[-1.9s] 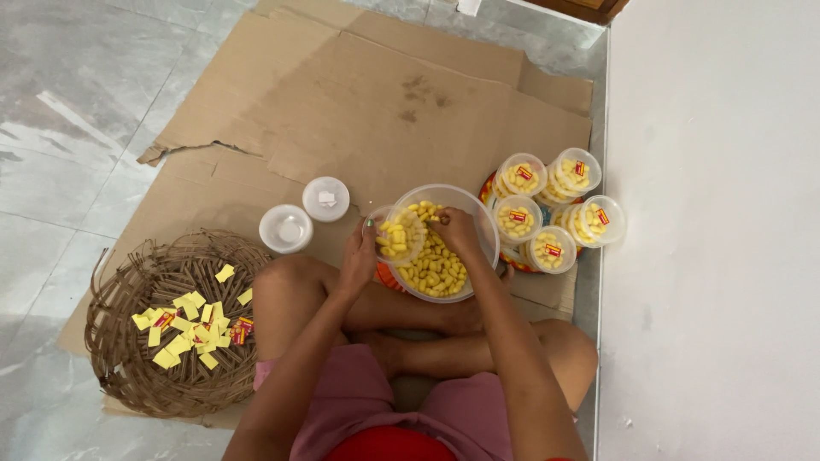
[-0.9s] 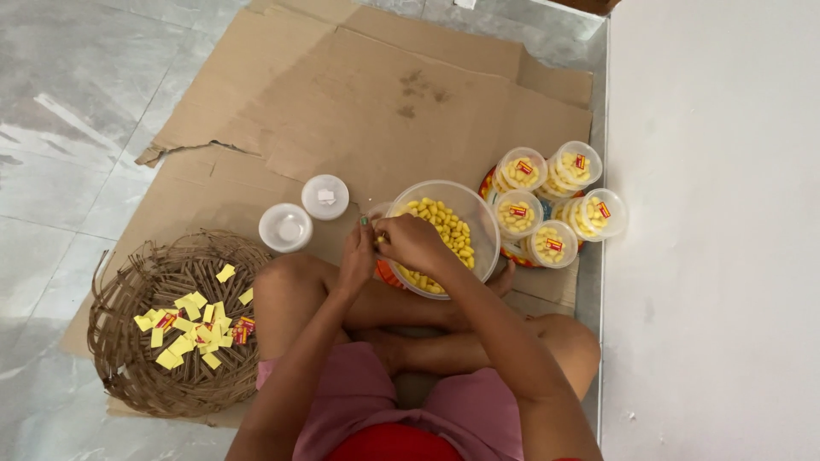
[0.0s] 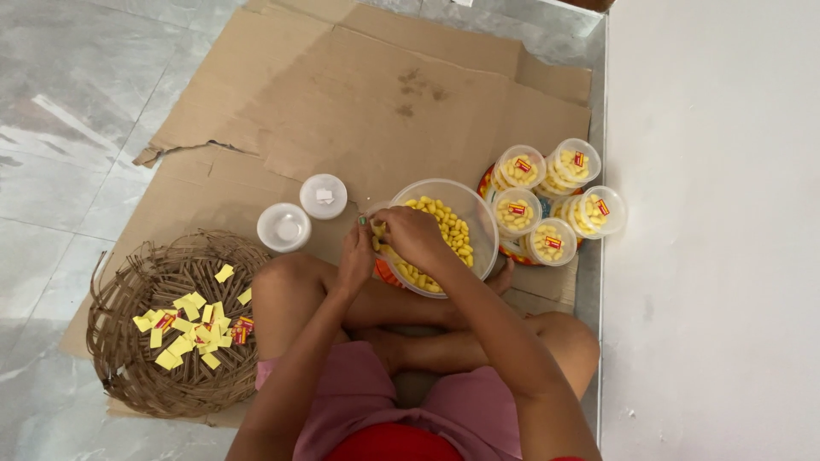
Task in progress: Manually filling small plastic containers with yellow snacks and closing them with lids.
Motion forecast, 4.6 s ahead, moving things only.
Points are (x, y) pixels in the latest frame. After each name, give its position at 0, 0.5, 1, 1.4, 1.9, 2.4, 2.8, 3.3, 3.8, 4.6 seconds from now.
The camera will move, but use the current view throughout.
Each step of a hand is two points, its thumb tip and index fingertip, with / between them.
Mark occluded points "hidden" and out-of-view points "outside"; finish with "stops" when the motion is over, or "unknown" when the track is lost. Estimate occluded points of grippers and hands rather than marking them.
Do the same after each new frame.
right hand: (385, 236)/(379, 228) (403, 219)/(395, 209) (445, 213)/(440, 207) (440, 217)/(437, 205) (432, 211)/(434, 205) (425, 213)/(424, 203) (425, 213)/(422, 205) (424, 213)/(422, 209) (423, 215)/(422, 212) (432, 211)/(431, 198)

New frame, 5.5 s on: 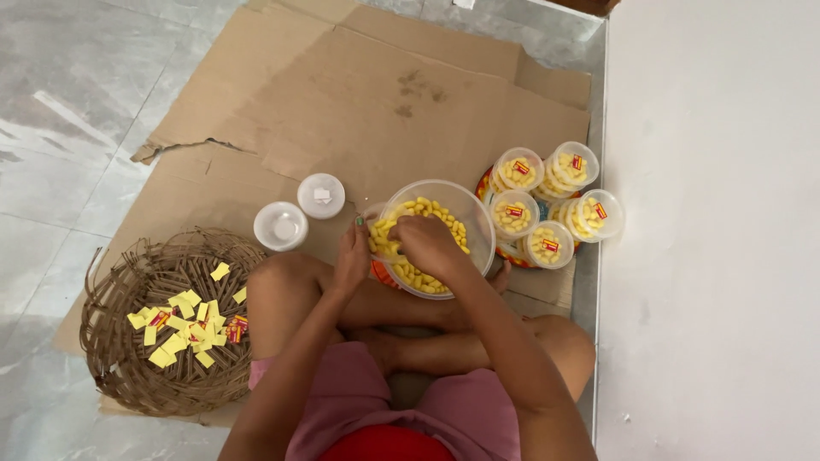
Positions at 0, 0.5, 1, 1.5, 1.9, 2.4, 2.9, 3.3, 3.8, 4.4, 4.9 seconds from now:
small clear plastic container: (389, 233) (387, 233) (388, 233) (390, 233) (392, 233) (388, 233) (387, 232) (387, 232) (385, 233) (436, 246) (435, 256)
pinch of yellow snacks: hidden hidden hidden hidden (416, 209) (419, 208) (397, 205) (376, 224) (374, 223) (427, 241) (435, 245)
left hand: (360, 217)/(372, 215) (355, 220)/(373, 216) (357, 220)/(373, 214) (360, 217)/(371, 213) (362, 217)/(368, 214) (361, 216)/(367, 215) (356, 217)/(375, 219) (356, 215)/(376, 229) (353, 213)/(375, 235) (420, 246)/(421, 236) (417, 245)/(416, 247)
right hand: (401, 247)/(399, 246) (438, 209)/(433, 201) (431, 216)/(425, 197) (422, 219)/(419, 201) (418, 217)/(419, 205) (420, 216)/(422, 200) (395, 219)/(394, 195) (380, 236)/(373, 218) (380, 236)/(373, 217) (432, 251)/(427, 235) (439, 256)/(438, 244)

